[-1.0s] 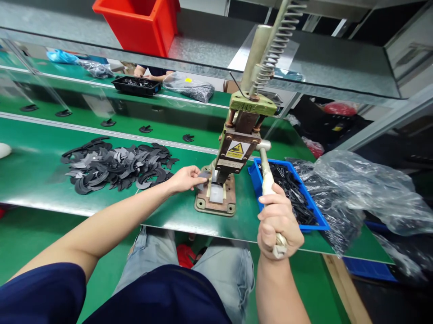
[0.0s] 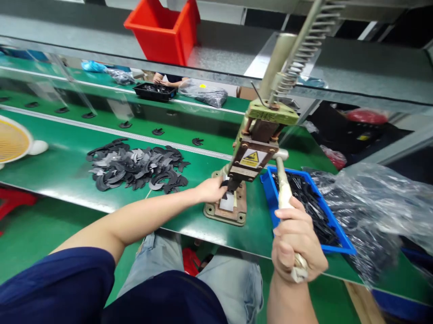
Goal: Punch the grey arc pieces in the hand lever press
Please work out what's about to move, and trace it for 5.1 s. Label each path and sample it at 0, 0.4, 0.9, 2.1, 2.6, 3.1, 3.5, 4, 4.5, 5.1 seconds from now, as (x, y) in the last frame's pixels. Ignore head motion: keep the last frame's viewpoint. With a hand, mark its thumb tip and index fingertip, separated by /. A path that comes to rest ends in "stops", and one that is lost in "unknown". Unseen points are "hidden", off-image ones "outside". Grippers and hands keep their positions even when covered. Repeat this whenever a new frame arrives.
tape-wrapped press lever: (285, 193) (284, 193) (283, 192) (282, 192) (282, 192) (282, 194) (282, 193) (282, 193) (351, 150) (367, 160)
grey arc piece: hidden hidden (192, 164) (198, 188) (203, 180) (216, 180) (219, 181) (220, 181) (216, 187) (207, 210)
black plastic clip: hidden (226, 190) (226, 190) (226, 190) (226, 190) (226, 190) (226, 190) (226, 190) (225, 189) (220, 212)
left hand: (229, 190)/(226, 188) (191, 168)/(189, 162) (191, 164)/(190, 165) (192, 190)/(196, 187) (207, 184)/(203, 186) (220, 185)/(215, 187) (223, 186)/(216, 186) (224, 188)/(216, 187) (224, 188)/(217, 189) (216, 209)/(208, 209)
right hand: (279, 238)/(277, 246) (280, 237)/(277, 245) (280, 238)/(277, 244) (280, 237)/(277, 245) (281, 238)/(277, 245) (281, 235)/(277, 245) (282, 236)/(277, 245) (283, 237)/(277, 245) (358, 181)/(410, 139) (224, 217)/(223, 213)

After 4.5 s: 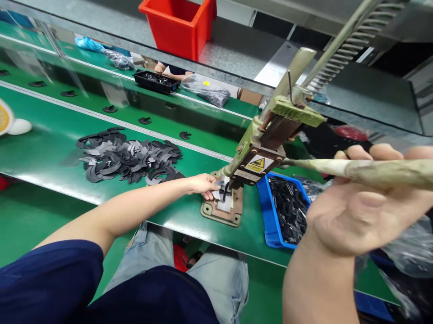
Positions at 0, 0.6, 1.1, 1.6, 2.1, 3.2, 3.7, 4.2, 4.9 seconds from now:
tape-wrapped press lever: (359, 170) (370, 181) stops
grey arc piece: (219, 189) (213, 213) (224, 223) (228, 225) (205, 185) (206, 141) stops
black plastic clip: (225, 191) (221, 214) (228, 220) (230, 225) hidden hidden hidden hidden hidden
black plastic clip: hidden hidden hidden hidden hidden hidden hidden (298, 220) (253, 223)
left hand: (225, 190)/(217, 190) (219, 211)/(209, 210) (226, 215)/(210, 218) (230, 217)/(212, 218) (207, 185)/(203, 187) (130, 173)/(108, 159) (167, 182)/(149, 163) (177, 183)/(167, 166) (213, 224)/(220, 207)
right hand: (369, 202)/(417, 170) (224, 219)/(223, 215) (228, 227)/(225, 220) (229, 230)/(227, 223) (238, 233)/(239, 222) unknown

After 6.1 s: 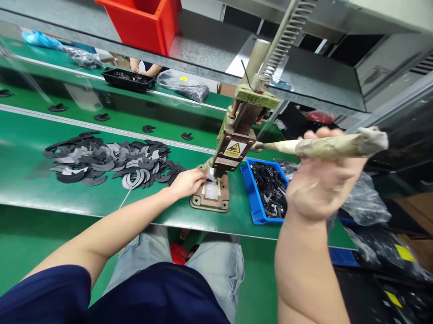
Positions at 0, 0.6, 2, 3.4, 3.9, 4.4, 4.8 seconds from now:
tape-wrapped press lever: (315, 148) (261, 177) stops
grey arc piece: hidden hidden hidden hidden (178, 165) (193, 175) (206, 175)
left hand: (204, 180)/(206, 179) (206, 182)/(211, 182) (204, 180)/(200, 176) (182, 182)/(185, 178) (170, 168)/(178, 166) (199, 172)/(194, 177) (208, 178)/(203, 178)
right hand: (341, 167)/(326, 140) (258, 212)/(257, 219) (258, 212)/(256, 219) (258, 212)/(256, 218) (259, 210)/(257, 218) stops

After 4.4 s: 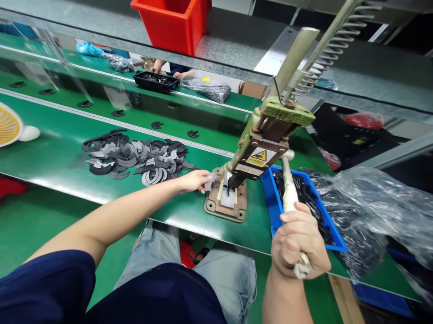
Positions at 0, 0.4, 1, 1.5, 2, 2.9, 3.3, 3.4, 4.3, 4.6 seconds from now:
tape-wrapped press lever: (290, 195) (290, 194) (291, 195) (391, 169) stops
black plastic clip: (229, 189) (229, 189) (229, 189) (223, 194) (234, 222) (233, 222) hidden hidden hidden hidden
grey arc piece: (210, 181) (223, 182) (222, 180) (204, 197) (213, 238) (230, 236) (213, 150) (219, 138) (214, 141) (214, 141)
left hand: (216, 177)/(210, 182) (224, 185)/(219, 184) (227, 187)/(221, 185) (223, 190)/(210, 190) (232, 217)/(218, 215) (231, 215)/(223, 212) (211, 153)/(209, 154) (215, 144)/(215, 143) (196, 199)/(198, 193) (195, 201)/(196, 195)
right hand: (289, 237)/(284, 245) (290, 236)/(285, 245) (301, 237)/(292, 242) (274, 205)/(285, 194) (227, 220)/(226, 219) (236, 228)/(235, 217) (256, 241)/(254, 230) (266, 239)/(264, 228) (306, 217)/(307, 213) (313, 217)/(313, 214)

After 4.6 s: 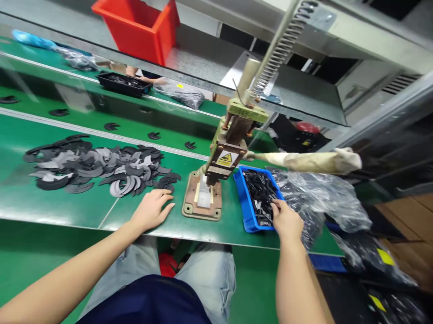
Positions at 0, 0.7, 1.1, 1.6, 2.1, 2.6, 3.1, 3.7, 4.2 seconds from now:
tape-wrapped press lever: (301, 161) (301, 161) (301, 161) (301, 161) (301, 161) (257, 188) (253, 189) stops
black plastic clip: (272, 203) (218, 222) (212, 226) (208, 225) (202, 189) (204, 185) hidden hidden hidden
grey arc piece: hidden hidden hidden hidden hidden hidden (172, 173) (183, 171) (188, 179)
left hand: (173, 204)/(173, 199) (207, 227)/(212, 214) (205, 234)/(210, 227) (207, 230)/(202, 226) (200, 187)/(202, 189) (202, 188)/(205, 191) (171, 173)/(175, 169) (179, 172)/(181, 173) (190, 181)/(185, 183)
right hand: (274, 205)/(275, 203) (226, 228)/(228, 219) (217, 233)/(221, 223) (212, 232)/(210, 221) (336, 176)/(348, 144) (254, 219)/(254, 229) (250, 223)/(248, 230) stops

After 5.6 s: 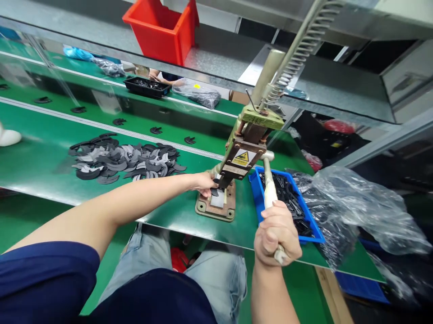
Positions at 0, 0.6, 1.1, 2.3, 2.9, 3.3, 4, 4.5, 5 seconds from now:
tape-wrapped press lever: (271, 190) (271, 192) (270, 192) (270, 192) (271, 193) (270, 192) (270, 192) (291, 184) (339, 162)
black plastic clip: hidden hidden hidden (218, 189) (218, 189) (218, 189) (218, 189) (218, 186) (208, 198)
grey arc piece: hidden hidden hidden (188, 180) (198, 180) (205, 182) (212, 184) (213, 188) (202, 197)
left hand: (221, 189)/(218, 186) (220, 188)/(215, 187) (218, 185)/(217, 183) (189, 182)/(186, 177) (194, 183)/(198, 180) (209, 183)/(204, 183) (217, 186)/(208, 184) (217, 186)/(210, 185) (210, 192)/(200, 194)
right hand: (270, 231)/(264, 238) (270, 231)/(264, 239) (268, 229)/(264, 238) (269, 228)/(264, 237) (267, 229)/(264, 236) (268, 229)/(263, 236) (270, 230)/(265, 238) (311, 207)/(308, 203) (228, 208)/(234, 195)

